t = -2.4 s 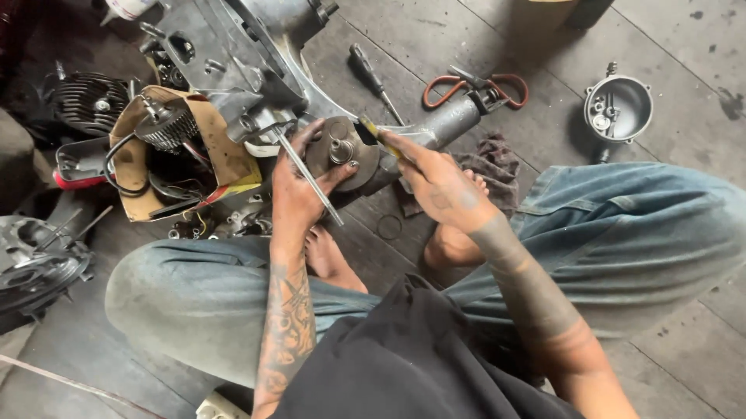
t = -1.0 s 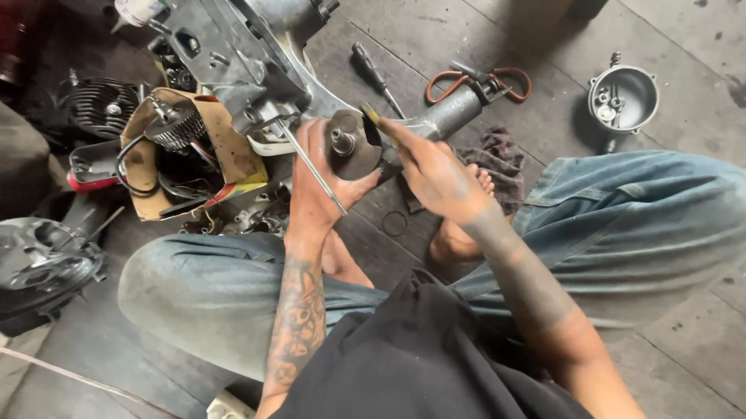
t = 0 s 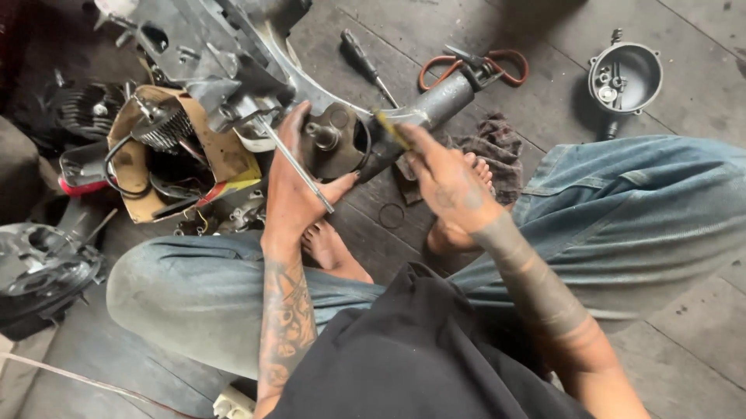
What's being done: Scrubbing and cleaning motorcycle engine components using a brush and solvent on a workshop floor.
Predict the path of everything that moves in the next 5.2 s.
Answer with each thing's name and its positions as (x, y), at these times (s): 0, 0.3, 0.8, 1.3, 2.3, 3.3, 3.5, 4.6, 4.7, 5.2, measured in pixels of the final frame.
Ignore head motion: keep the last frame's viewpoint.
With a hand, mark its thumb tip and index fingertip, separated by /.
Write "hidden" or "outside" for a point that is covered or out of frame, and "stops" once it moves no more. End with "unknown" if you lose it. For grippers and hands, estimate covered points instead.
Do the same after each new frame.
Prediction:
yellow-handled wire brush: (392, 129) (389, 142) (378, 127) (384, 139) (373, 135) (373, 137) (399, 81) (369, 78) (377, 81) (426, 122)
left hand: (356, 180)/(306, 104) (360, 175)/(291, 110) (358, 183)/(310, 108) (359, 184)/(319, 111) (357, 178)/(317, 114) (360, 177)/(321, 119) (350, 176)/(312, 107) (367, 174)/(298, 113) (363, 175)/(290, 121) (334, 178)/(292, 115)
right hand: (408, 164)/(397, 131) (407, 171)/(397, 139) (404, 154)/(384, 132) (401, 174)/(386, 141) (375, 152)/(374, 126) (384, 154)/(388, 134) (407, 104)/(399, 75) (356, 120)/(353, 90) (359, 121)/(358, 96) (425, 152)/(418, 144)

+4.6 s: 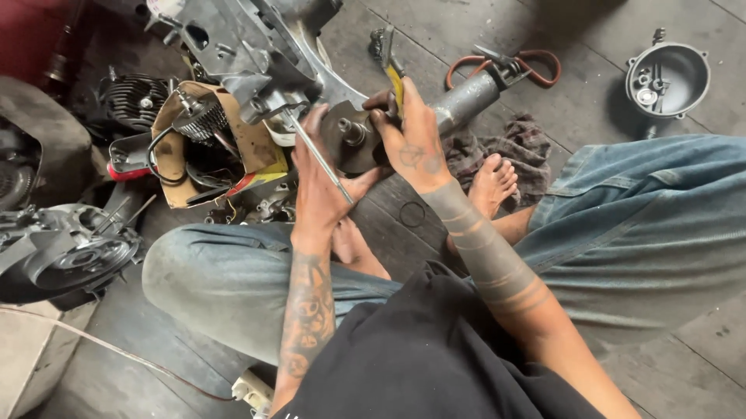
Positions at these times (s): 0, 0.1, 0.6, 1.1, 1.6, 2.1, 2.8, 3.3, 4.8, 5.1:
yellow-handled wire brush: (395, 79) (403, 83) (450, 125) (402, 161) (398, 155) (387, 137) (392, 144) (380, 128) (401, 130) (399, 133)
left hand: (387, 174)/(324, 111) (383, 175)/(316, 118) (355, 176)/(318, 113) (348, 182)/(328, 111) (347, 187)/(335, 117) (347, 188)/(334, 115) (348, 185)/(338, 113) (345, 187)/(325, 108) (355, 175)/(333, 103) (354, 174)/(331, 101)
right hand: (381, 120)/(379, 91) (383, 121)/(384, 96) (448, 155)/(440, 147) (425, 195)/(406, 159) (426, 189)/(407, 155) (416, 173)/(399, 134) (422, 177)/(404, 138) (401, 165)/(385, 128) (409, 150)/(400, 125) (405, 154)/(398, 127)

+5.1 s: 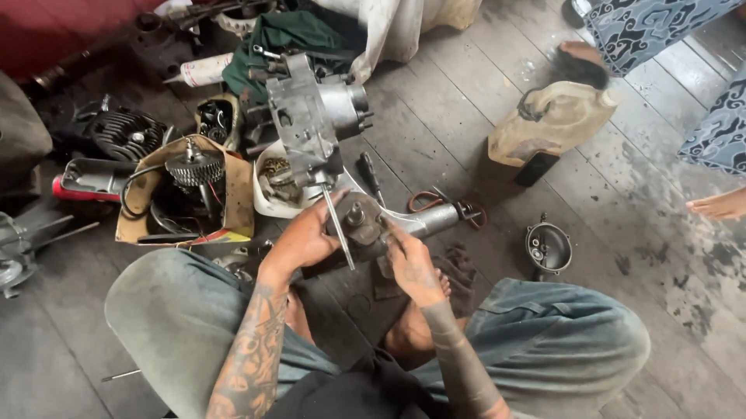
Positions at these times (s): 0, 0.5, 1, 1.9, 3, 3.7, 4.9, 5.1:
yellow-handled wire brush: (386, 230) (391, 234) (385, 225) (387, 222) (383, 221) (380, 222) (414, 239) (397, 231)
left hand: (342, 249)/(343, 191) (348, 247)/(345, 192) (349, 245)/(346, 188) (344, 242)/(338, 186) (360, 235)/(351, 188) stops
right hand: (388, 247)/(385, 227) (395, 247)/(389, 227) (389, 238)/(387, 217) (391, 237)/(385, 220) (395, 249)/(390, 222) (388, 253)/(384, 225) (419, 259)/(421, 244) (399, 246)/(398, 232)

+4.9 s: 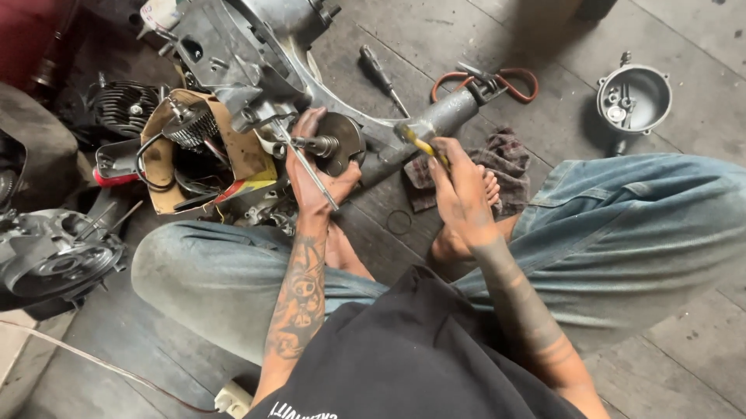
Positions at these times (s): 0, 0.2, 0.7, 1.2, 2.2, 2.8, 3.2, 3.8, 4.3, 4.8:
steel crankshaft with connecting rod: (335, 145) (337, 145) (344, 148) (352, 157) (384, 183) (431, 210) (420, 206) (391, 204) (356, 238) (314, 245)
yellow-handled wire brush: (422, 144) (404, 138) (415, 144) (427, 145) (456, 128) (570, 147) (517, 196) (475, 142) (412, 128) (310, 187)
left hand: (359, 165)/(328, 113) (359, 163)/(334, 121) (369, 169)/(341, 136) (379, 181)/(352, 148) (398, 211)/(400, 191) (455, 230)/(424, 198) (406, 213)/(408, 196) (390, 219)/(378, 200) (352, 250)/(341, 232) (273, 258)/(292, 229)
right hand: (433, 167)/(433, 147) (411, 155)/(406, 139) (424, 170)/(426, 137) (432, 171)/(434, 140) (464, 148)/(462, 124) (569, 152)/(578, 133) (516, 205)/(511, 191) (458, 165)/(463, 172) (401, 145)/(415, 141) (317, 195)/(313, 191)

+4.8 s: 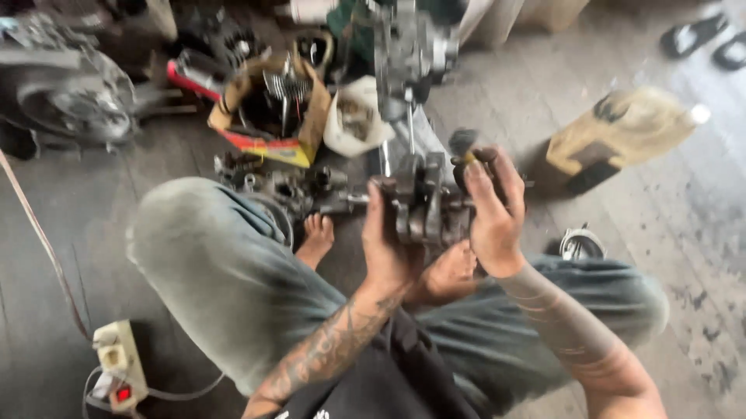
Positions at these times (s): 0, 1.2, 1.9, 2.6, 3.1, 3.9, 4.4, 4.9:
steel crankshaft with connecting rod: (420, 200) (403, 208) (407, 172) (405, 174) (409, 176) (417, 176) stops
yellow-handled wire brush: (469, 157) (439, 143) (511, 114) (494, 88) (490, 92) (475, 86) (520, 52) (516, 60)
left hand: (374, 189)/(396, 181) (356, 185)/(389, 133) (384, 157)/(416, 115) (371, 148)/(393, 125) (375, 162)/(393, 125) (385, 168)/(406, 129) (389, 166)/(413, 128) (389, 162)/(414, 129)
right hand: (471, 165)/(465, 162) (440, 145)/(431, 134) (498, 112)/(489, 98) (478, 89)/(486, 89) (471, 89)/(478, 94) (472, 102)/(489, 100) (481, 87)/(510, 81) (487, 86)/(503, 84)

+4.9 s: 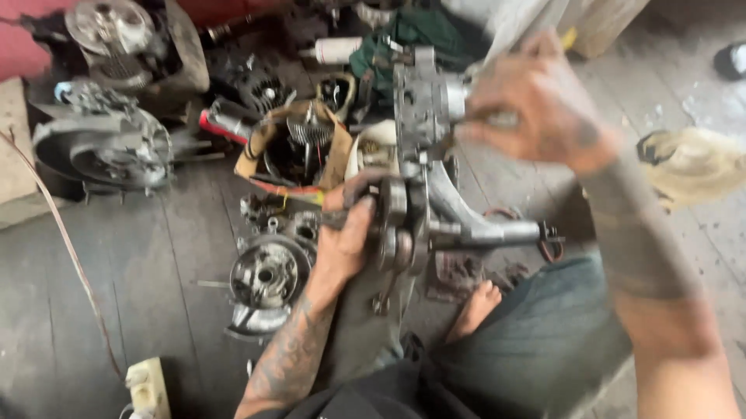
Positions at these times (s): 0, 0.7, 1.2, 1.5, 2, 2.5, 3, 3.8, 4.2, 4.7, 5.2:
steel crankshaft with connecting rod: (401, 227) (401, 216) (402, 218) (403, 218) (398, 223) (393, 228) (394, 227) (391, 215) (394, 225) (397, 226) (407, 225)
yellow-handled wire brush: (478, 120) (484, 121) (460, 150) (444, 170) (440, 183) (444, 191) (443, 190) (470, 142) (449, 158) (455, 162) (454, 162)
left hand: (371, 213)/(394, 181) (369, 199)/(389, 177) (370, 198)/(389, 182) (371, 201)/(386, 183) (371, 205)/(383, 178) (365, 210)/(381, 185) (363, 206)/(377, 181) (356, 197)/(379, 176) (365, 208)/(382, 182) (370, 214)/(387, 186) (376, 210)/(399, 182)
right hand: (455, 142)/(470, 140) (458, 133)/(471, 133) (451, 148)/(474, 168) (439, 170)/(465, 191) (440, 181)/(458, 192) (449, 192)/(466, 199) (438, 187)/(461, 204) (463, 144)/(482, 149) (438, 157)/(449, 154) (440, 167)/(457, 169) (449, 172)/(468, 166)

